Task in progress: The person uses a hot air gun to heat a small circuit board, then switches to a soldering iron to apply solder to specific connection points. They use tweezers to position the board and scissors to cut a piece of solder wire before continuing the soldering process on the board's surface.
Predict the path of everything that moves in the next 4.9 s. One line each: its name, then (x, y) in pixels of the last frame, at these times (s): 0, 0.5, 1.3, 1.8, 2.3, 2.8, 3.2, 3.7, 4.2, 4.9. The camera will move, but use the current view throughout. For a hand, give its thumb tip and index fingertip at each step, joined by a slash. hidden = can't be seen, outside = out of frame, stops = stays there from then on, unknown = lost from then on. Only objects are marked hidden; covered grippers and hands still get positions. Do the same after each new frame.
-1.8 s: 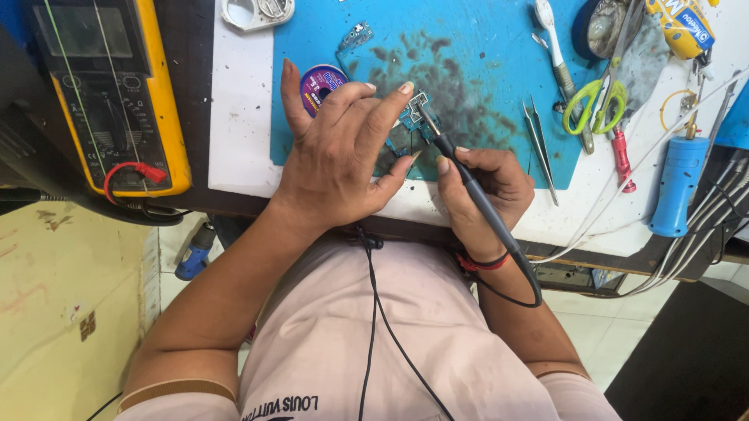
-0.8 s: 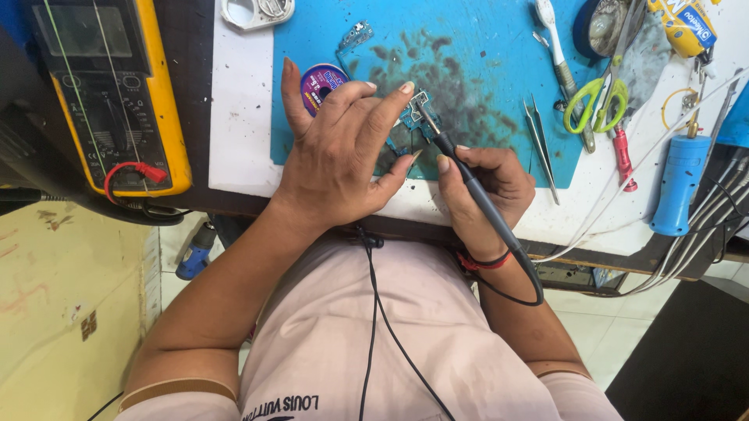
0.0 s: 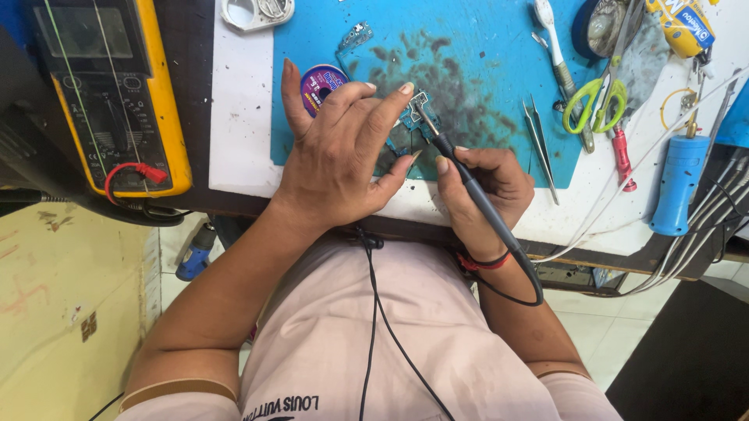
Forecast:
black soldering iron: (473, 188) (474, 190) (473, 189) (474, 189) (473, 188) (474, 188) (473, 188) (474, 188) (490, 191) (478, 188)
right hand: (445, 160)/(461, 154) (445, 161)/(462, 156) (444, 161)/(460, 155) (444, 160)/(460, 153) (443, 160)/(460, 154) (444, 160)/(461, 154) (444, 160)/(461, 154) (443, 161)/(461, 153) (460, 160)/(476, 156) (447, 158)/(462, 152)

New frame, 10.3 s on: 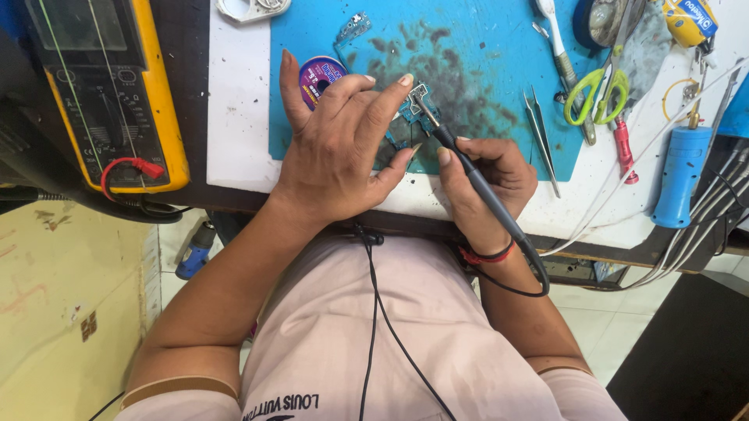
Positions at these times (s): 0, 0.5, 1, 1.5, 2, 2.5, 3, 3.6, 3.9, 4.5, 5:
black soldering iron: (477, 182) (488, 184) (510, 174) (470, 198) (529, 188) (533, 213) (546, 208) (477, 181) stops
right hand: (445, 152)/(462, 146) (456, 152)/(472, 146) (485, 134)/(496, 132) (463, 170)/(455, 154) (500, 144)/(503, 141) (498, 171)/(509, 160) (501, 173)/(506, 167) (437, 144)/(452, 140) stops

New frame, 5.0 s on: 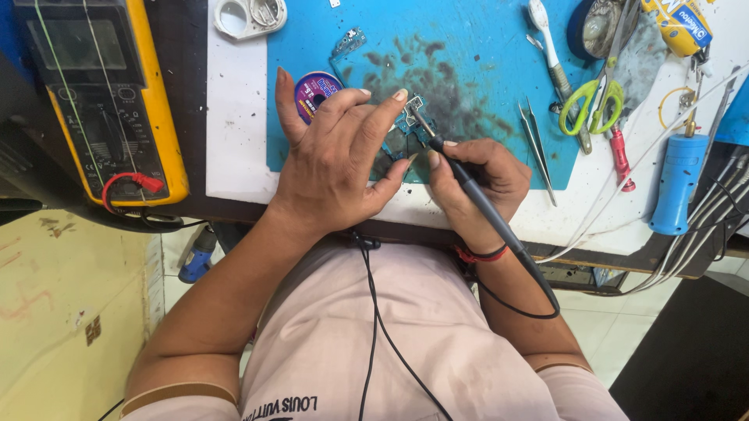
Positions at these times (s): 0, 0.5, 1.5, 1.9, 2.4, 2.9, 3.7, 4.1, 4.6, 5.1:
black soldering iron: (473, 192) (473, 192) (474, 191) (474, 192) (475, 192) (474, 191) (475, 191) (499, 190) (472, 217) (497, 199)
right hand: (435, 155)/(448, 152) (434, 154)/(447, 150) (434, 153)/(447, 151) (434, 153)/(447, 149) (435, 153)/(447, 149) (434, 153)/(449, 149) (435, 153)/(449, 149) (463, 143)/(477, 139) (460, 170)/(457, 161) (456, 162)/(470, 152)

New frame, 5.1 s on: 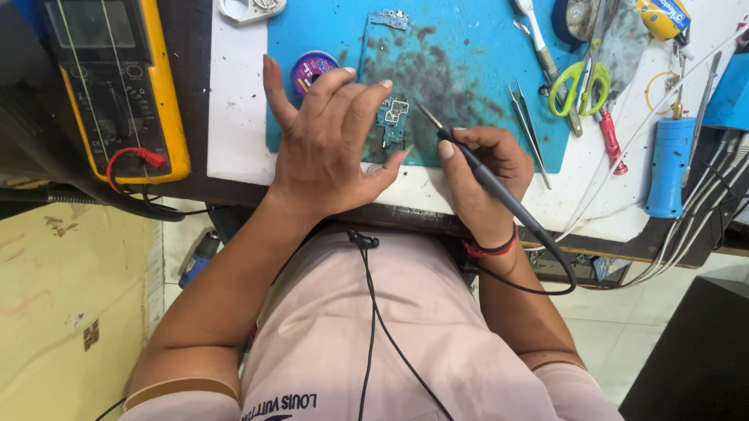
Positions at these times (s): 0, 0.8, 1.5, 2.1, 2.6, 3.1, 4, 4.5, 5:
black soldering iron: (488, 180) (472, 181) stops
teal phone circuit board: (390, 110) (378, 100) (378, 100) hidden hidden hidden (379, 99) stops
left hand: (396, 150)/(383, 89) (378, 147)/(364, 129) (382, 146)/(367, 128) unknown
right hand: (448, 146)/(460, 136) (424, 148)/(440, 144) (417, 149)/(431, 146) stops

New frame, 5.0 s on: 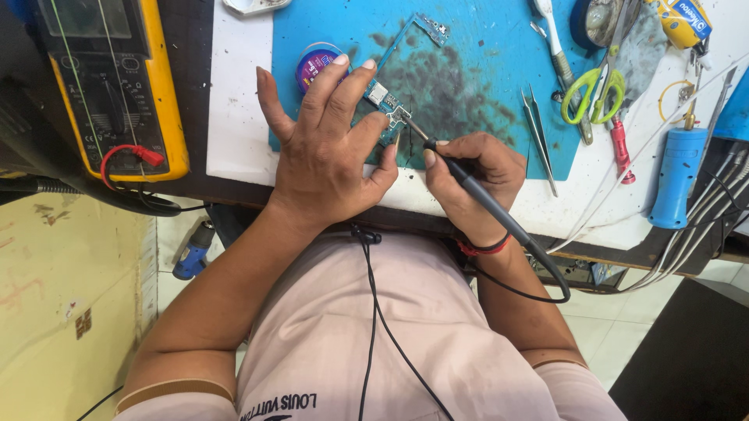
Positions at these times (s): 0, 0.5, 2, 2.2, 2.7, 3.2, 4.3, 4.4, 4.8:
black soldering iron: (476, 189) (476, 189) (488, 189) (476, 203) (494, 195) (482, 193) stops
teal phone circuit board: (389, 102) (389, 102) (392, 102) (397, 98) (405, 98) stops
left hand: (391, 150)/(376, 133) (389, 149)/(377, 132) (390, 150)/(366, 126) (388, 149)/(368, 125) (377, 145)/(386, 113) (385, 147)/(379, 122) (387, 144)/(379, 121) unknown
right hand: (431, 153)/(443, 153) (432, 152)/(443, 152) (458, 139)/(466, 135) (454, 166)/(451, 151) (449, 153)/(462, 148) (431, 152)/(447, 151) stops

